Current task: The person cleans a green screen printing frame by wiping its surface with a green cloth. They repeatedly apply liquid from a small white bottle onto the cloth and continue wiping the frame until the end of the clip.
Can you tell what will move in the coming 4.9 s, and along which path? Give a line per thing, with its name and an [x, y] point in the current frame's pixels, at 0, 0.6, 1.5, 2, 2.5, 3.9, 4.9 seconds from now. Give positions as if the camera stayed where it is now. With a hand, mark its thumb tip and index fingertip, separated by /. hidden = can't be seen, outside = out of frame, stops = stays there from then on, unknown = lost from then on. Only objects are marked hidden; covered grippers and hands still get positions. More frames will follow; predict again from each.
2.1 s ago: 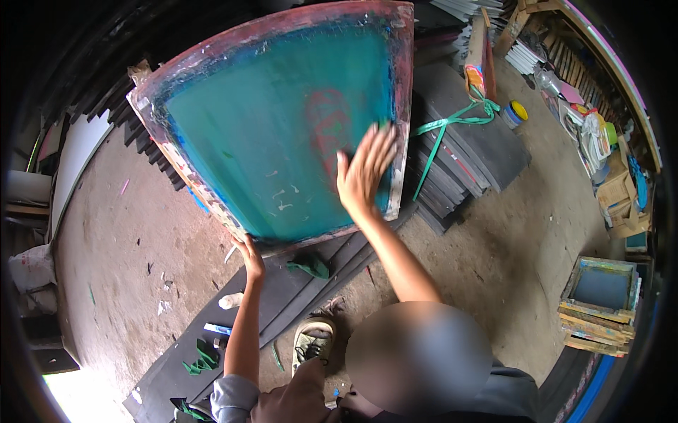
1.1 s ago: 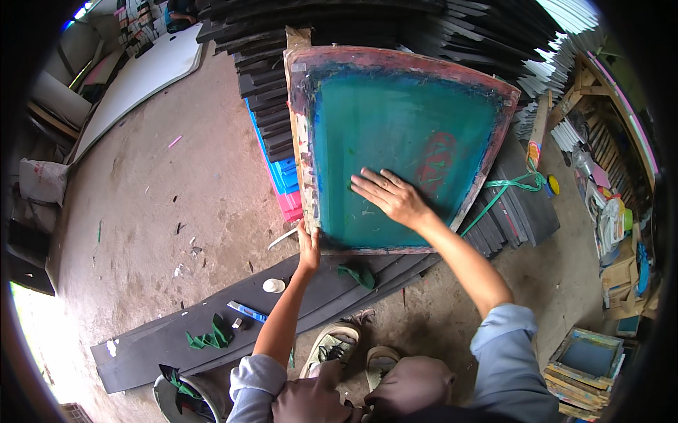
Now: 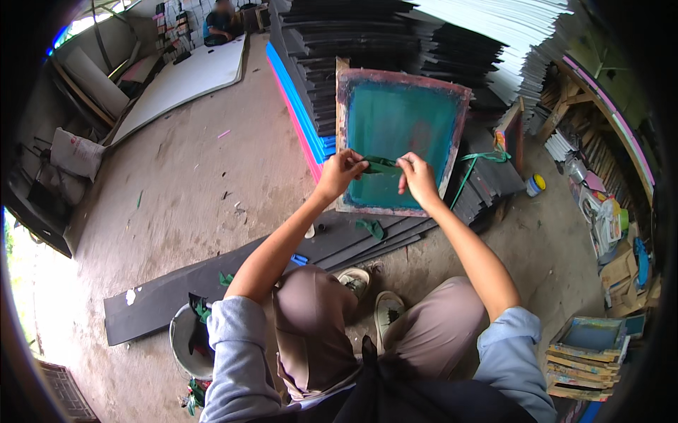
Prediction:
green wiping cloth: [379, 166] [362, 228] [350, 210] [337, 210] [338, 219] [379, 194] [384, 223]
small white bottle: [309, 231] [309, 231] [309, 231] [309, 231] [317, 222] [368, 180] [369, 230]
left hand: [366, 163]/[360, 162] [352, 236]/[349, 219] [344, 203]/[339, 210] [316, 220]/[304, 211] [322, 230]/[313, 218] [365, 193]/[358, 174] [374, 237]/[372, 225]
right hand: [399, 159]/[396, 166] [368, 236]/[374, 229] [354, 200]/[354, 205] [336, 204]/[337, 204] [332, 213]/[330, 211] [381, 175]/[377, 176] [391, 212]/[391, 213]

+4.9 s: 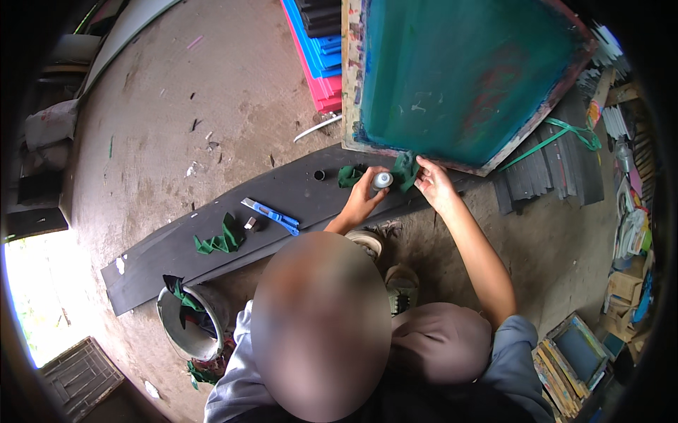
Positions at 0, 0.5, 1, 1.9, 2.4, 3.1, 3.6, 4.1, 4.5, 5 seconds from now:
green wiping cloth: [405, 170] [502, 128] [509, 107] [520, 66] [486, 76] [526, 57] [524, 58] [527, 42] [481, 90] [503, 69]
left hand: [389, 191]/[386, 172] [371, 161]/[360, 129] [363, 109]/[340, 77] [362, 100]/[329, 67] [361, 98]/[328, 64] [365, 99]/[339, 59] stops
right hand: [417, 157]/[417, 156] [525, 125]/[528, 123] [490, 70]/[516, 50] [520, 76]/[517, 62] [489, 90]/[486, 80] [527, 52]/[523, 45] [531, 51]/[528, 45] [533, 38]/[532, 35] [474, 75]/[474, 75] [516, 66]/[517, 62]

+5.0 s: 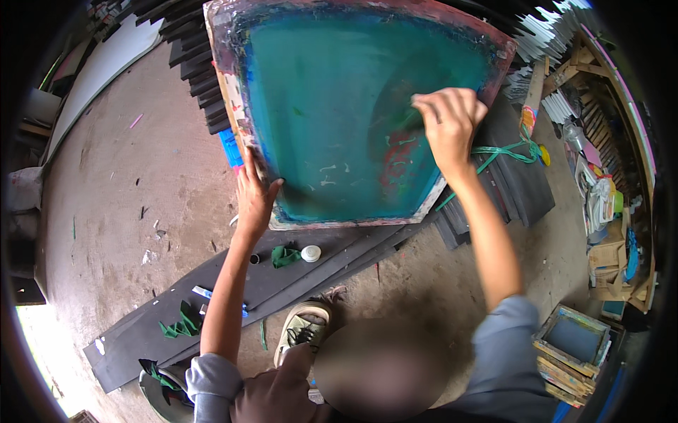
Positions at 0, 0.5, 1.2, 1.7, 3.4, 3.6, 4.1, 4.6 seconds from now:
green wiping cloth: [410, 116] [394, 156] [458, 130] [431, 129] [383, 174] [393, 146] [418, 132] [393, 187]
right hand: [424, 108]/[424, 103] [404, 138]/[403, 136] [463, 108]/[466, 101] [441, 105]/[441, 105] [393, 159]/[395, 161] [407, 121]/[406, 121] [423, 124]/[422, 125] [399, 174]/[396, 172]

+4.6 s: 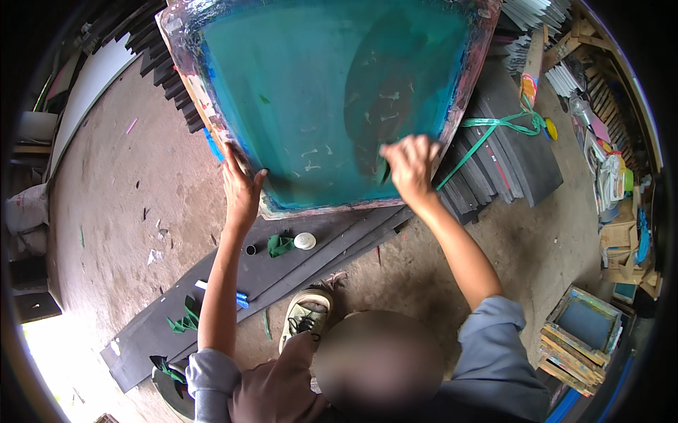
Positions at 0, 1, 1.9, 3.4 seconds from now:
green wiping cloth: [383, 168] [402, 182] [377, 168] [327, 236]
crumpled green cloth: [280, 245] [280, 245] [280, 245] [282, 229]
left hand: [261, 173]/[223, 145] [258, 172]/[217, 145] [280, 182]/[225, 144] [279, 238]/[276, 232]
right hand: [390, 154]/[386, 152] [401, 170]/[404, 171] [381, 170]/[382, 172] [341, 220]/[338, 201]

